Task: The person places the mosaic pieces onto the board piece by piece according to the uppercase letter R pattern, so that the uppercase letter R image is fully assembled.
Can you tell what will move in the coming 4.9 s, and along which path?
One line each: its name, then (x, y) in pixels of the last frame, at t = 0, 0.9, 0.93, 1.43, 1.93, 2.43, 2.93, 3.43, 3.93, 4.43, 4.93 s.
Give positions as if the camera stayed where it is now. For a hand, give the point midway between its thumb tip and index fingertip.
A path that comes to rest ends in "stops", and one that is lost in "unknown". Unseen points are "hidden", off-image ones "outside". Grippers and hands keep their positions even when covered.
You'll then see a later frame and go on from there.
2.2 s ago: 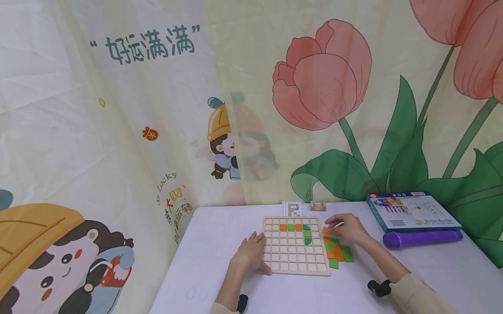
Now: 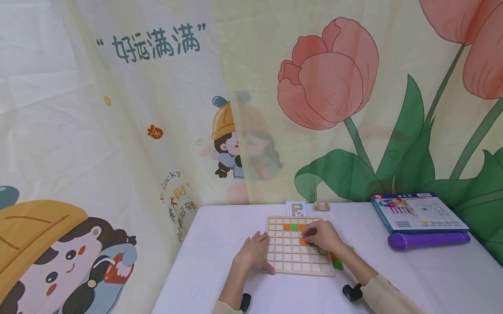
light green square tile: hidden hidden hidden (339, 243) (340, 242) (334, 237) (322, 233) (311, 235) (300, 238) (295, 241) (295, 242)
right hand: (303, 238) (327, 234) (328, 234) (339, 243) (341, 241) (335, 232) (322, 228) (310, 231) (299, 235) (294, 238) (297, 235)

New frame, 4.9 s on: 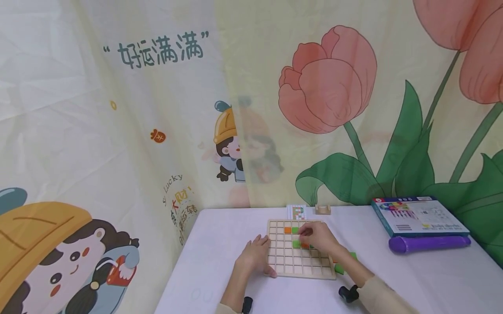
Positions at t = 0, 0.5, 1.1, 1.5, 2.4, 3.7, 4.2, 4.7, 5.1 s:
orange square tile: hidden hidden hidden (333, 244) (326, 239) (293, 240) (288, 243) stops
right hand: (298, 238) (314, 231) (329, 241) (331, 244) (325, 235) (293, 237) (288, 239) (288, 242) (299, 239)

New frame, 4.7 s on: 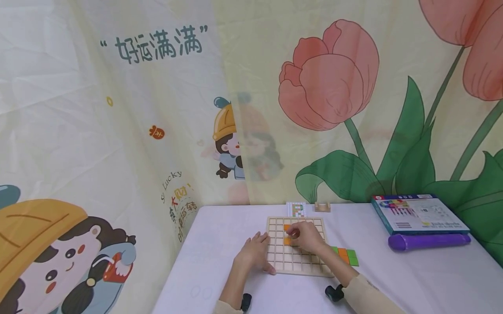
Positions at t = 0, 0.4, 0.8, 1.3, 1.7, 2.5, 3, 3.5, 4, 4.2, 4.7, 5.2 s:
light green square tile: hidden hidden hidden hidden (334, 249) (333, 246) (323, 238) (312, 234) (302, 234) (298, 235) (292, 233) (287, 234)
right hand: (288, 240) (298, 237) (311, 237) (327, 243) (334, 248) (332, 243) (322, 235) (312, 231) (302, 230) (298, 231) (292, 229) (287, 230)

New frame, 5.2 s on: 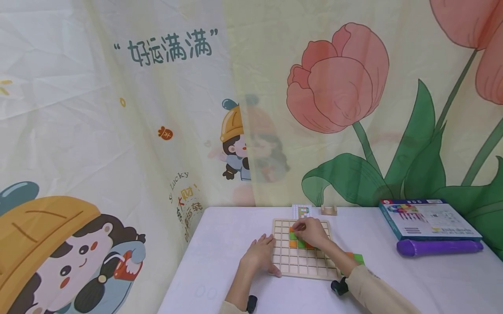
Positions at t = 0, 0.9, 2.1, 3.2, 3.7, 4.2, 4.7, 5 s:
light green square tile: (358, 256) (358, 256) (358, 256) (358, 257) (341, 247) (321, 246) (304, 249) (298, 249)
right hand: (293, 233) (308, 229) (344, 246) (355, 253) (340, 243) (320, 241) (305, 243) (298, 244)

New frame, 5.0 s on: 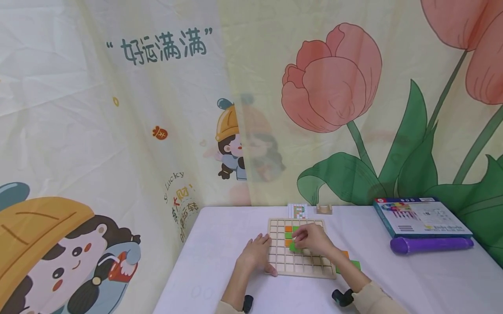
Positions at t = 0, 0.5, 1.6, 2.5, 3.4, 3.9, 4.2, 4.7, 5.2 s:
orange square tile: (345, 254) (345, 254) hidden (346, 254) (338, 248) (324, 245) (315, 249) (302, 250) (297, 250)
right hand: (293, 243) (289, 246) (310, 243) (343, 254) (338, 243) (325, 241) (316, 242) (302, 244) (297, 245)

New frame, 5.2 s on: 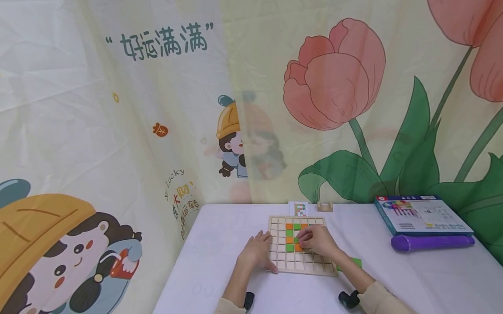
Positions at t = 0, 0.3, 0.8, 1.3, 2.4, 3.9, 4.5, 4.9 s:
light green square tile: (357, 262) (357, 262) (357, 262) (357, 262) (357, 263) (317, 256) (307, 256) (308, 258)
right hand: (298, 243) (298, 244) (307, 242) (323, 238) (354, 262) (315, 252) (305, 253) (306, 254)

